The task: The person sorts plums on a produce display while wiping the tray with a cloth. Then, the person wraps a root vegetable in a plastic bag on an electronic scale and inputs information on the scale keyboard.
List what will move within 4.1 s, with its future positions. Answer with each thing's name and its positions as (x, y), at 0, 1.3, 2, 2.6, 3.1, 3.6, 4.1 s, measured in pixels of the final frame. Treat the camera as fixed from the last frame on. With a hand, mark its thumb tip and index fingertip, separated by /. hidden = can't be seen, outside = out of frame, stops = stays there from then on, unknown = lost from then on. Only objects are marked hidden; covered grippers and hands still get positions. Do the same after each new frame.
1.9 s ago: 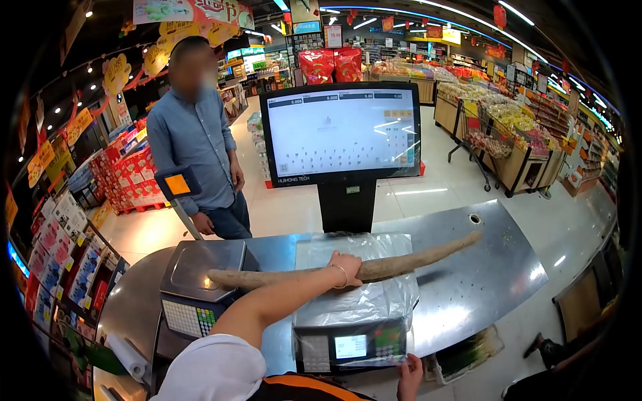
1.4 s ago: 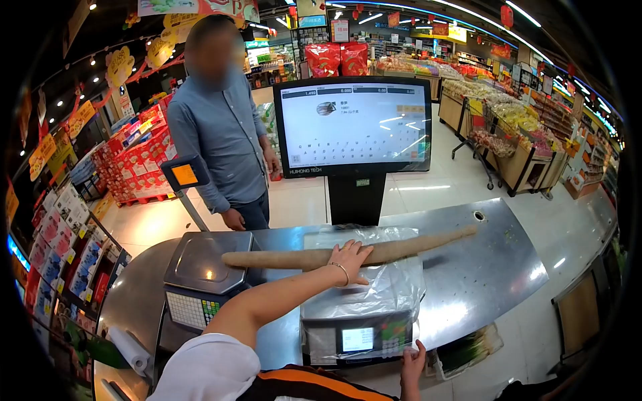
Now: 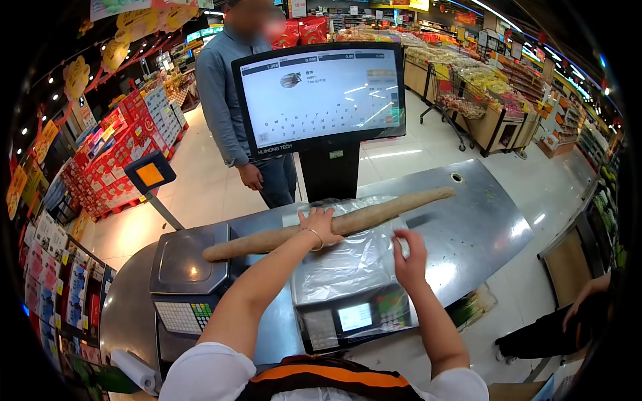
left hand: (341, 241)/(331, 212) (302, 325)/(298, 328) (314, 338)/(316, 340) (313, 341)/(316, 344) (312, 338)/(315, 345) (307, 338)/(311, 341) (292, 333)/(297, 335)
right hand: (395, 243)/(397, 233) (379, 239)/(383, 221) (356, 235)/(358, 215) (367, 252)/(370, 235) (377, 263)/(379, 248) (421, 293)/(425, 286) (411, 311)/(409, 314)

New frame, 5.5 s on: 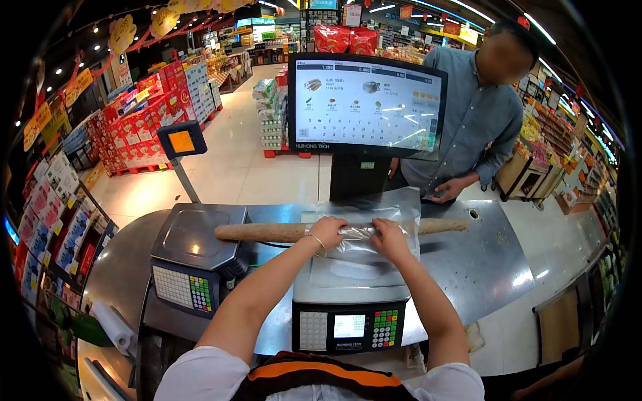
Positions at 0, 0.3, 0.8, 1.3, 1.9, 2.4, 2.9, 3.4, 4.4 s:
long brown yam: (344, 234) (345, 234) (349, 245) (345, 250) (342, 258) (318, 284) (259, 270) (177, 227) (190, 229)
clear plastic bag: (361, 233) (361, 232) (365, 241) (360, 249) (374, 254) (363, 276) (302, 259) (192, 220) (218, 219)
left hand: (341, 235)/(345, 222) (342, 242)/(344, 225) (340, 249)/(346, 240) (339, 262)/(341, 241) (344, 271)/(346, 251) (309, 302)/(332, 259) (224, 288)/(232, 267) (149, 250)/(151, 238) (184, 247)/(181, 212)
right hand: (373, 238)/(374, 220) (374, 245)/(372, 221) (377, 256)/(378, 234) (370, 265)/(378, 241) (377, 293)/(361, 288) (379, 285)/(365, 267) (305, 274)/(295, 257) (181, 218)/(183, 217) (202, 305)/(221, 290)

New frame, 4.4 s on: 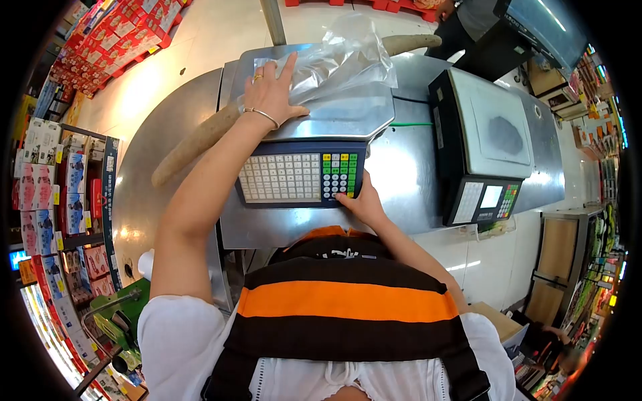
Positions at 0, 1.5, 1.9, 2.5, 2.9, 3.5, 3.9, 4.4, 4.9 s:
long brown yam: (292, 83) (285, 93) (285, 93) (285, 93) (285, 93) (285, 93) (285, 93) (285, 93) (282, 98)
clear plastic bag: (334, 65) (324, 74) stops
left hand: (302, 113)/(293, 55) (230, 169)/(220, 155) (229, 171)/(221, 158) (231, 171)/(223, 158) (239, 172)/(232, 160) (247, 167)/(240, 154) (251, 167)/(246, 155) (253, 164)/(251, 155) (252, 82)/(238, 87)
right hand: (338, 196)/(359, 166) (330, 194)/(360, 168) (330, 189)/(359, 169) (328, 190)/(357, 172) (347, 199)/(362, 168) (348, 197)/(360, 168) (351, 194)/(358, 170) (376, 140)/(390, 121) (396, 152)/(399, 152)

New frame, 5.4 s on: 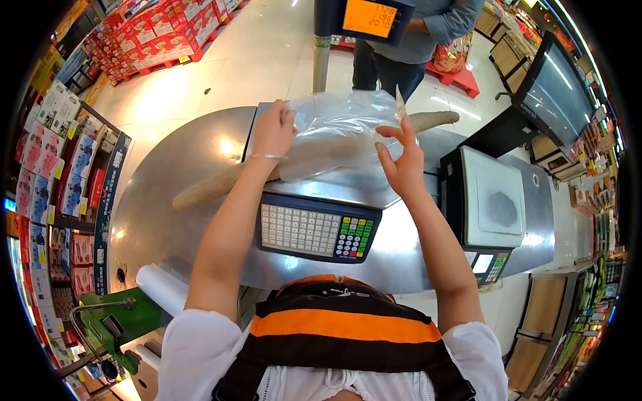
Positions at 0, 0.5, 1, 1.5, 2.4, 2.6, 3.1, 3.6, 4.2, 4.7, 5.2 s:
long brown yam: (311, 155) (310, 154) (315, 170) (313, 176) (316, 177) (316, 177) (319, 159) (330, 151) (325, 139) (323, 131) (320, 134)
clear plastic bag: (341, 135) (340, 134) (346, 151) (349, 152) (346, 154) (340, 149) (352, 150) (358, 151) (350, 133) stops
white price label: (399, 100) (332, 93) (315, 90) (294, 96) (292, 101) (295, 88) (328, 129) (331, 147) (331, 111) (337, 123) (337, 139)
left hand: (296, 115)/(291, 117) (321, 160)/(311, 146) (326, 168)/(323, 157) (326, 170)/(326, 157) (325, 170)/(326, 155) (327, 174)/(327, 153) (327, 176)/(320, 149) (321, 178)/(334, 151) (312, 155)/(319, 138) (326, 146)/(331, 136) (320, 149)/(323, 145)
right hand: (381, 147)/(401, 111) (346, 148)/(333, 99) (339, 122)/(321, 92) (332, 127)/(301, 99) (328, 126)/(297, 103) (323, 107)/(298, 86) (353, 152)/(334, 131) (353, 166)/(339, 147) (342, 145)/(338, 112) (345, 144)/(344, 121) (334, 135)/(335, 144)

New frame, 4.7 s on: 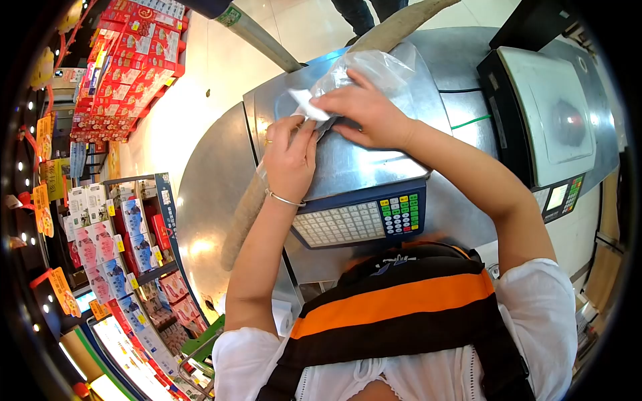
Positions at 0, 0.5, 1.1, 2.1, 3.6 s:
long brown yam: (308, 110) (307, 116) (302, 127) (309, 112) (373, 66)
clear plastic bag: (346, 88) (345, 88) (337, 91) (324, 94) (428, 18)
white price label: (309, 104) (325, 119) (317, 126) (316, 104) (409, 26)
left hand: (314, 136)/(313, 121) (309, 144)/(310, 137) (313, 148)/(310, 130) (315, 155)/(307, 138) (395, 79)/(361, 66)
right hand: (337, 122)/(314, 101) (316, 118)/(327, 123) (315, 127)/(316, 113) (336, 111)/(315, 78) (494, 211)/(493, 199)

